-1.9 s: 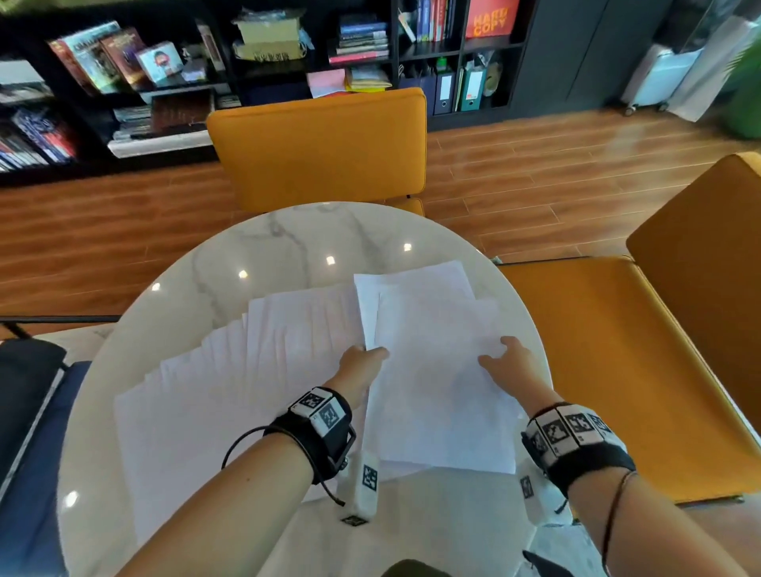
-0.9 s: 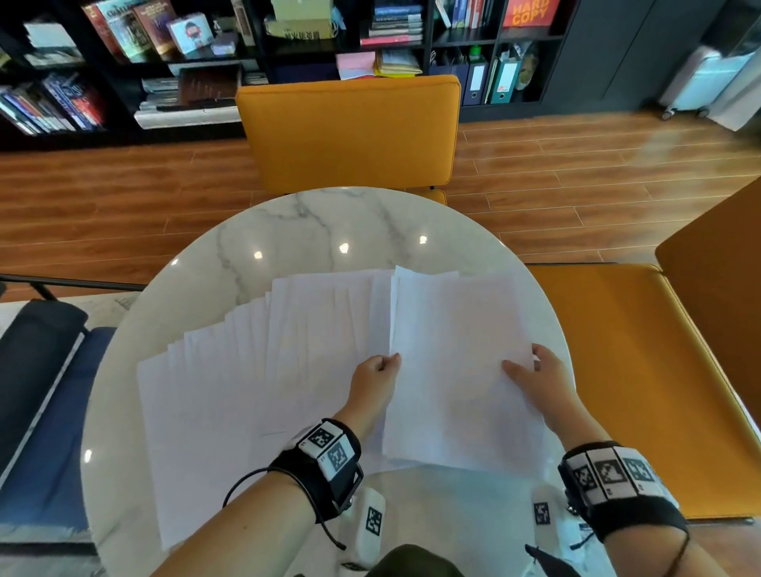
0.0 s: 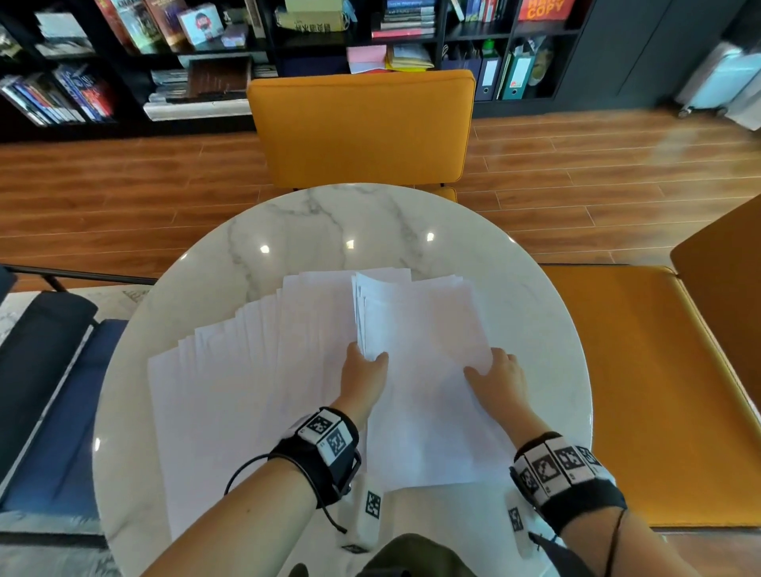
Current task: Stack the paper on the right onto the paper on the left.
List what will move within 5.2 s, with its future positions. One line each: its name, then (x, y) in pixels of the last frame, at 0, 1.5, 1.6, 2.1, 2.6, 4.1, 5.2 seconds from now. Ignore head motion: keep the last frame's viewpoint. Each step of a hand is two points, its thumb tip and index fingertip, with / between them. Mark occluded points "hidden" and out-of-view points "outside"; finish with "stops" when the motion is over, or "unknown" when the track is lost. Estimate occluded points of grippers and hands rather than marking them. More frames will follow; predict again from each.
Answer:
stack of white paper sheets: (426, 378) (394, 408) (396, 409) (385, 386) (372, 385) (370, 377) (369, 393)
left hand: (382, 353)/(363, 342) (331, 390)/(322, 378) (341, 386)/(330, 375) (319, 371)/(326, 352) (280, 373)/(270, 361) (316, 379)/(317, 346) (271, 389)/(260, 373)
right hand: (468, 368)/(487, 357) (443, 400)/(455, 390) (440, 402)/(453, 389) (435, 383)/(437, 380) (424, 378)/(436, 351) (418, 353)/(438, 342) (413, 378)/(429, 361)

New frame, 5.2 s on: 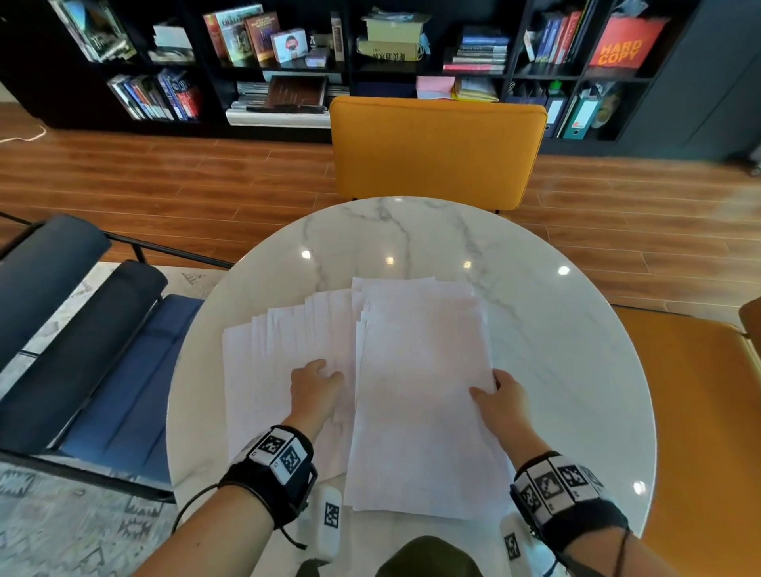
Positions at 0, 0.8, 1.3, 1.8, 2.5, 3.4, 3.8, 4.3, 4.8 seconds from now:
stack of white paper sheets: (423, 395) (412, 397) (400, 400) (404, 395) (396, 404) (387, 409) (387, 404) (378, 406) (372, 423)
left hand: (337, 374)/(324, 359) (325, 388)/(325, 360) (342, 374)/(352, 359) (346, 376)/(351, 347) (339, 382)/(336, 366) (318, 381)/(312, 361) (330, 371)/(334, 349) (320, 373)/(318, 359) (292, 387)/(274, 373)
right hand: (471, 387)/(486, 374) (469, 388)/(463, 373) (444, 396)/(450, 375) (450, 380)/(471, 363) (433, 397)/(440, 385) (423, 392)/(445, 374) (421, 382)/(438, 367) (415, 386)/(427, 372) (410, 398)/(426, 386)

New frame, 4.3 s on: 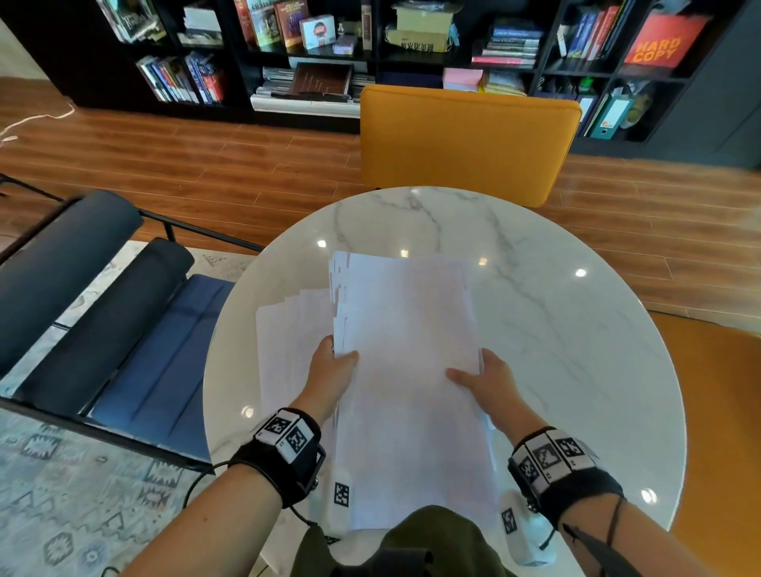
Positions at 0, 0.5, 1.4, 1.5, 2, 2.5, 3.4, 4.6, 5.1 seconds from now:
stack of white paper sheets: (410, 388) (402, 405) (391, 402) (391, 401) (386, 389) (383, 401) (375, 402) (364, 411) (361, 412)
left hand: (355, 353)/(353, 339) (326, 365)/(307, 351) (342, 371)/(328, 348) (340, 372)/(327, 347) (331, 358)/(324, 325) (329, 369)/(324, 354) (322, 372)/(319, 359) (312, 380)/(309, 379) (304, 377)/(298, 371)
right hand: (447, 371)/(458, 358) (441, 383)/(455, 373) (435, 385)/(449, 370) (438, 388)/(450, 369) (431, 377)/(442, 358) (422, 384)/(432, 368) (423, 386)/(421, 367) (410, 403)/(418, 383) (406, 403)/(416, 392)

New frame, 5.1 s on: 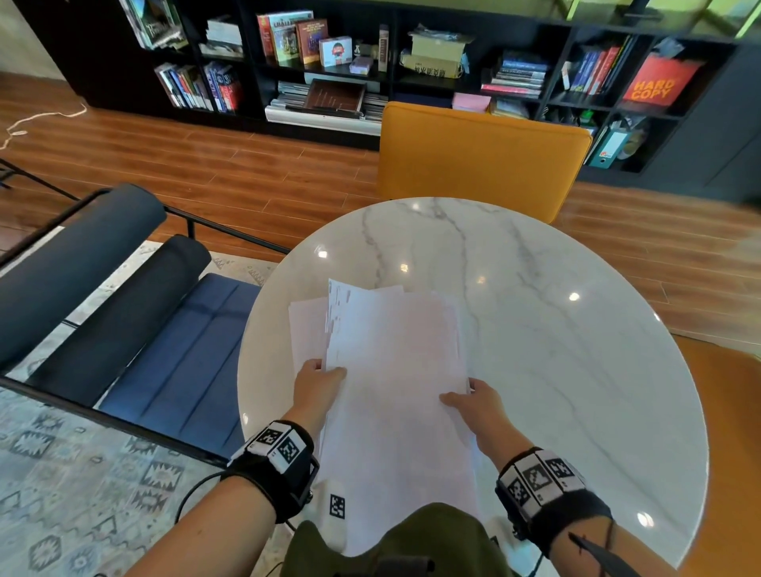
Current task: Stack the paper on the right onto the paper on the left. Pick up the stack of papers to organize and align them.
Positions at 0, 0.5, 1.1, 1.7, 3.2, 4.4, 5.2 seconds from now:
stack of white paper sheets: (396, 407) (382, 401) (377, 410) (417, 412) (528, 303) (550, 292) (521, 329)
left hand: (342, 370)/(334, 365) (317, 374)/(316, 372) (315, 387)/(311, 377) (363, 375)/(363, 348) (475, 261)/(437, 235) (479, 240)/(461, 225) (470, 301)/(463, 286)
right hand: (442, 399)/(449, 389) (429, 380)/(431, 369) (418, 393)/(440, 384) (454, 393)/(467, 400) (589, 299)/(598, 278) (607, 282)/(612, 260) (551, 344)/(553, 331)

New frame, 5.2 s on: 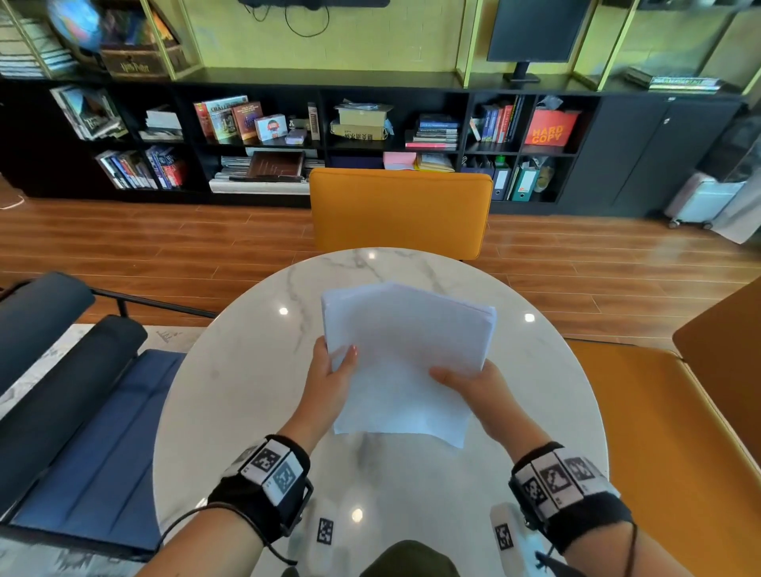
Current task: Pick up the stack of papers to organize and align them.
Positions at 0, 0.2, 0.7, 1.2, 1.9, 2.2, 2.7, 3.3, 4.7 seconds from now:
stack of white paper sheets: (404, 363) (408, 364) (387, 350) (398, 367) (394, 367) (394, 370) (380, 335) (395, 347) (405, 353)
left hand: (354, 344)/(348, 331) (348, 358)/(350, 345) (364, 313)/(373, 312) (323, 319)/(296, 299) (315, 341)/(311, 333) (320, 367)/(317, 354) (364, 286)/(370, 280) (342, 288)/(337, 279) (344, 386)/(351, 385)
right hand: (432, 372)/(438, 360) (434, 383)/(440, 371) (437, 321)/(455, 280) (458, 332)/(457, 323) (456, 349)/(455, 342) (449, 367)/(449, 364) (419, 311)/(434, 267) (445, 317)/(441, 310) (433, 397)/(437, 388)

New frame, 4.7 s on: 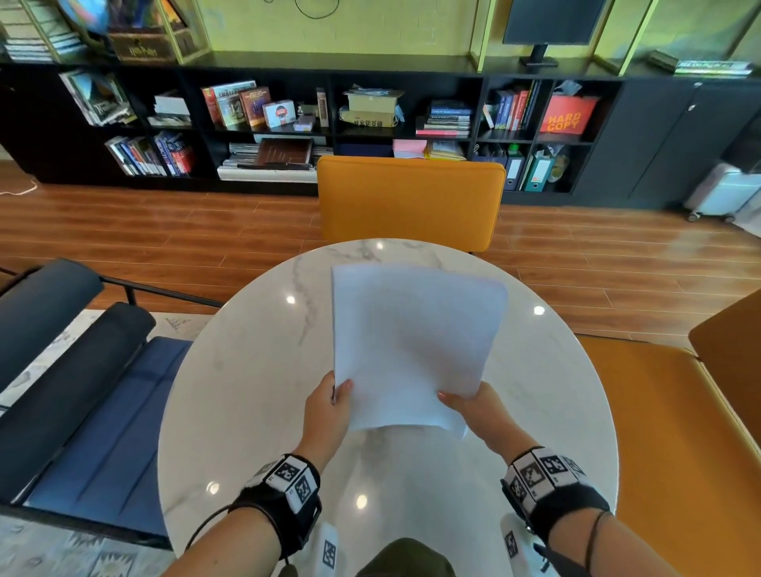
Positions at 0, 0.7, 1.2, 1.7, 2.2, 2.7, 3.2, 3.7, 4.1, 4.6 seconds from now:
stack of white paper sheets: (411, 349) (410, 342) (411, 357) (401, 363) (402, 361) (403, 341) (409, 332) (402, 345) (407, 331) (405, 345)
left hand: (348, 381)/(355, 381) (333, 367)/(341, 358) (346, 318)/(339, 310) (324, 346)/(308, 334) (329, 369)/(323, 353) (377, 295)/(387, 288) (347, 307)/(340, 289) (336, 362)/(338, 356) (338, 363)/(339, 352) (346, 386)/(348, 375)
right hand: (438, 394)/(443, 385) (450, 340)/(462, 318) (457, 314)/(459, 302) (462, 349)/(463, 339) (456, 379)/(457, 376) (445, 314)/(454, 290) (457, 316)/(453, 308) (439, 373)/(441, 355) (445, 375)/(445, 358) (444, 385)/(446, 366)

